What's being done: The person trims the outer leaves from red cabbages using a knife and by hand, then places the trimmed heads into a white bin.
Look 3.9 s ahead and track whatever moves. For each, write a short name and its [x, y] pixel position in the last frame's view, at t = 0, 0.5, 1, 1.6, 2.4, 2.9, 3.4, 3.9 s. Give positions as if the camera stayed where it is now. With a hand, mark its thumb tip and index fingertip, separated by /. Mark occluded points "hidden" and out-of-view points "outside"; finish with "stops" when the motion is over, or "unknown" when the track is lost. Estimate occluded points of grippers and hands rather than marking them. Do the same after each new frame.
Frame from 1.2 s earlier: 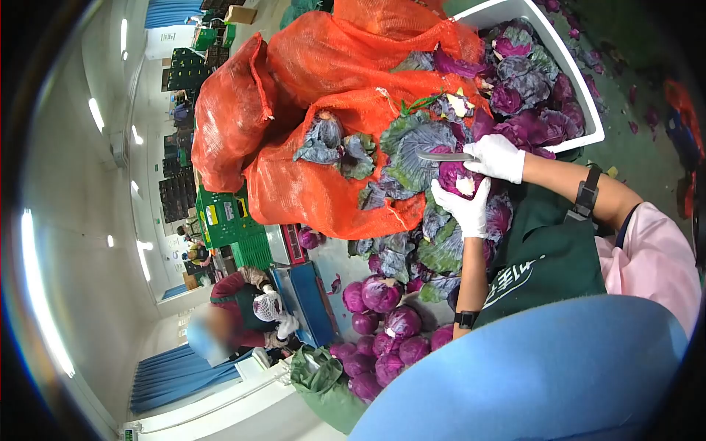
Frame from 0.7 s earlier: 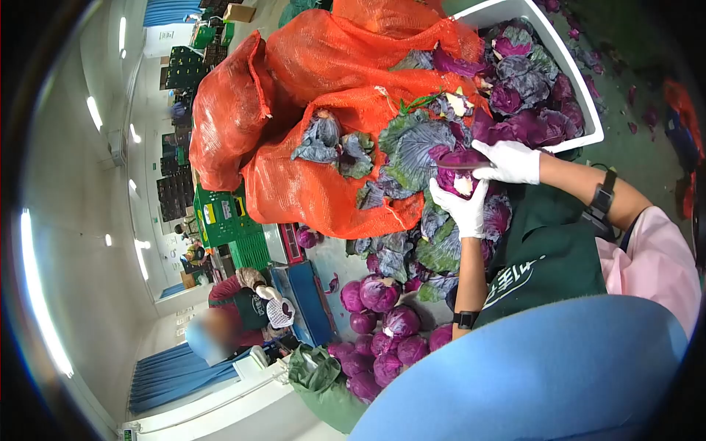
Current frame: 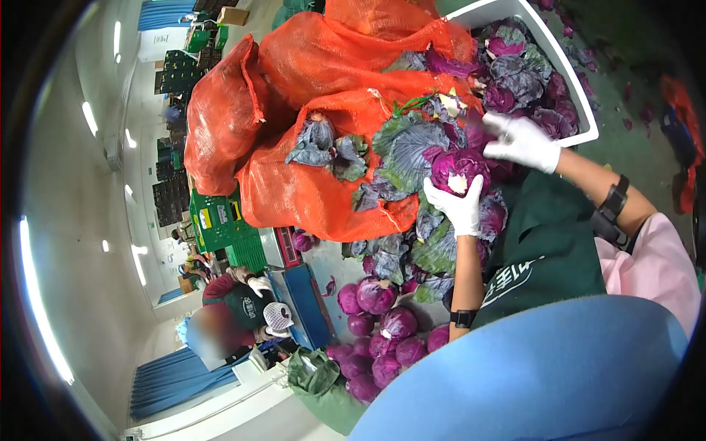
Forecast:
red cabbage head: [459, 174] [449, 186] [445, 184] [445, 190] [390, 226] [398, 222] [402, 217] [392, 237]
steel knife: [477, 122] [486, 96] [454, 160] [459, 112] [473, 145] [454, 176] [430, 213] [399, 257]
purple cabbage leaf: hidden hidden hidden [448, 149] [450, 178] stops
left hand: [479, 179]/[425, 179] [459, 202]/[420, 189] [451, 196]/[419, 188] [443, 208]/[411, 198] [383, 241]/[396, 208] [382, 244]/[402, 210] [386, 243]/[403, 210] [371, 271]/[386, 238]
right hand: [489, 148]/[486, 121] [498, 120]/[498, 104] [476, 170]/[477, 163] [466, 137]/[459, 128] [470, 156]/[463, 141] [425, 236]/[424, 228] [438, 243]/[442, 238] [421, 242]/[394, 233]

